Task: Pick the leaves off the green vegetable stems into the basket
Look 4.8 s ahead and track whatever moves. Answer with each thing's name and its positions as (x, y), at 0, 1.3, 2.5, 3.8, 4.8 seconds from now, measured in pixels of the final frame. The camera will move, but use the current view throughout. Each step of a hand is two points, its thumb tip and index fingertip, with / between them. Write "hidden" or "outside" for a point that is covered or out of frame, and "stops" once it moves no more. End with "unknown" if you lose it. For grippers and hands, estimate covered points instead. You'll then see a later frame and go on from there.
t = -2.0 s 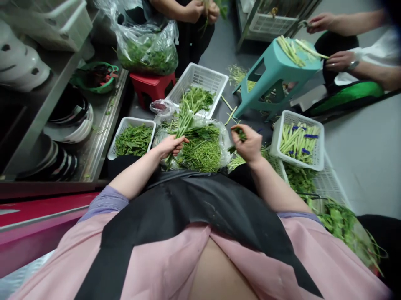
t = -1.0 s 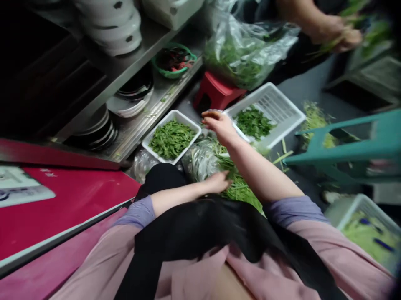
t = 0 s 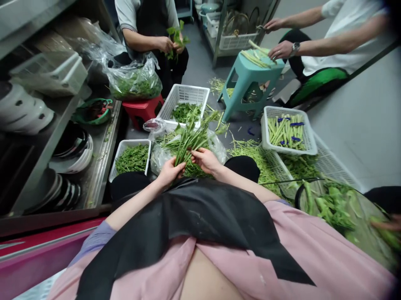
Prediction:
bunch of leafy green vegetable stems: (187, 142) (163, 139) (162, 128) (156, 124) (174, 137)
left hand: (189, 162)/(184, 163) (166, 161)/(166, 159) (162, 165)/(161, 163) (159, 159)/(158, 157) (173, 158)/(172, 156)
right hand: (189, 152)/(191, 151) (243, 120)/(243, 123) (228, 122)/(223, 123) (207, 147)/(204, 149) (201, 145)/(202, 147)

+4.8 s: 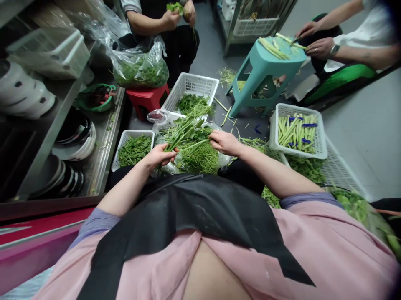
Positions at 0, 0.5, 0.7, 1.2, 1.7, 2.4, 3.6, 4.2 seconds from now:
bunch of leafy green vegetable stems: (182, 132) (190, 129) (189, 128) (191, 126) (196, 129) (195, 127) (197, 134) (194, 133)
left hand: (179, 154)/(178, 151) (188, 152)/(185, 149) (189, 151)/(185, 148) (191, 151)/(185, 149) (198, 149)/(191, 148) (197, 147)/(190, 145) (192, 154)/(188, 152) (185, 153)/(183, 154)
right hand: (209, 143)/(209, 144) (199, 149)/(199, 150) (203, 150)/(203, 152) (222, 127)/(223, 133) (195, 152)/(197, 155) (214, 144)/(216, 145) (207, 127)/(209, 131) (260, 111)/(256, 115)

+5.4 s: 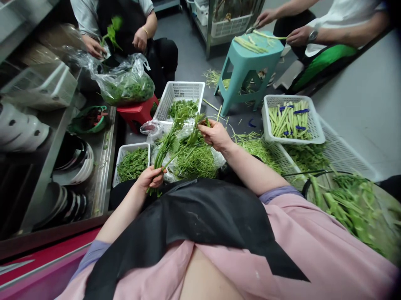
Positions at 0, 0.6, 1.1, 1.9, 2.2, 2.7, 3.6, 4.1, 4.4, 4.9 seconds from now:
bunch of leafy green vegetable stems: (168, 144) (149, 144) (156, 145) (177, 153) (180, 150) (159, 147) (173, 151) (174, 148) (168, 149) (169, 149)
left hand: (162, 170)/(165, 174) (146, 176)/(151, 178) (155, 171)/(158, 172) (168, 179)/(171, 182) (168, 177)/(170, 178) (155, 168)/(157, 165) (166, 169)/(167, 170) (168, 170)/(170, 172) (161, 171)/(164, 171) (160, 170)/(163, 167)
right hand: (195, 126)/(199, 127) (242, 122)/(242, 122) (202, 148)/(204, 148) (191, 132)/(197, 134) (207, 123)/(206, 121) unknown

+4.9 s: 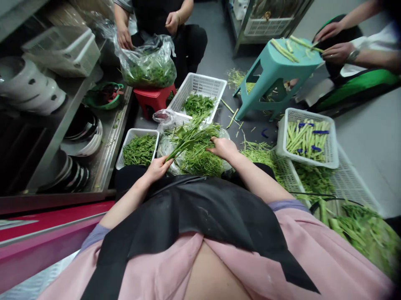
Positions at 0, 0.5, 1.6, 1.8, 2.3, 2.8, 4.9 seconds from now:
bunch of leafy green vegetable stems: (185, 141) (191, 143) (189, 141) (188, 142) (184, 140) (188, 143) (204, 150)
left hand: (173, 160)/(175, 157) (177, 163)/(177, 156) (173, 158)/(182, 163) (175, 160)/(183, 162) (172, 162)/(180, 162) (179, 161)/(185, 162) (185, 169)/(187, 165)
right hand: (207, 149)/(211, 142) (205, 138)/(209, 139) (196, 140)/(199, 143) (195, 141)/(197, 140) (198, 151)/(197, 151) (192, 151)/(196, 151) (206, 142)/(203, 140)

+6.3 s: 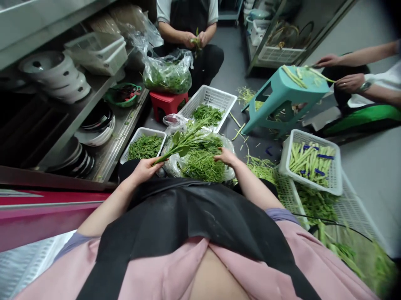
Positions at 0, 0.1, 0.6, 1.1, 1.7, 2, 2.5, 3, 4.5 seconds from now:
bunch of leafy green vegetable stems: (180, 144) (182, 146) (191, 146) (184, 146) (189, 148) (189, 149) (184, 146) (193, 144) (190, 146)
left hand: (165, 164)/(167, 160) (166, 164)/(168, 159) (169, 165)/(173, 159) (166, 164)/(169, 159) (170, 165)/(174, 159) (171, 165)/(174, 159) (167, 162)/(170, 157) (171, 162)/(173, 159) (169, 166)/(175, 172)
right hand: (213, 151)/(216, 151) (210, 157)/(213, 153) (214, 143)/(212, 143) (225, 153)/(224, 151) (208, 139)/(207, 138) (209, 141)/(208, 141) (236, 135)/(236, 138) (219, 139)/(216, 134) (221, 132)/(223, 134)

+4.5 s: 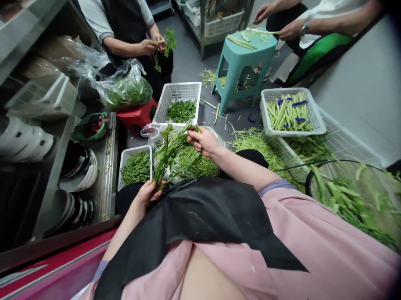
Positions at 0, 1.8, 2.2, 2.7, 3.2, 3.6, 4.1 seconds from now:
right hand: (185, 131)/(189, 132) (197, 143)/(198, 143) (185, 137)/(185, 136) (185, 142)/(182, 144) (186, 143)/(183, 145) stops

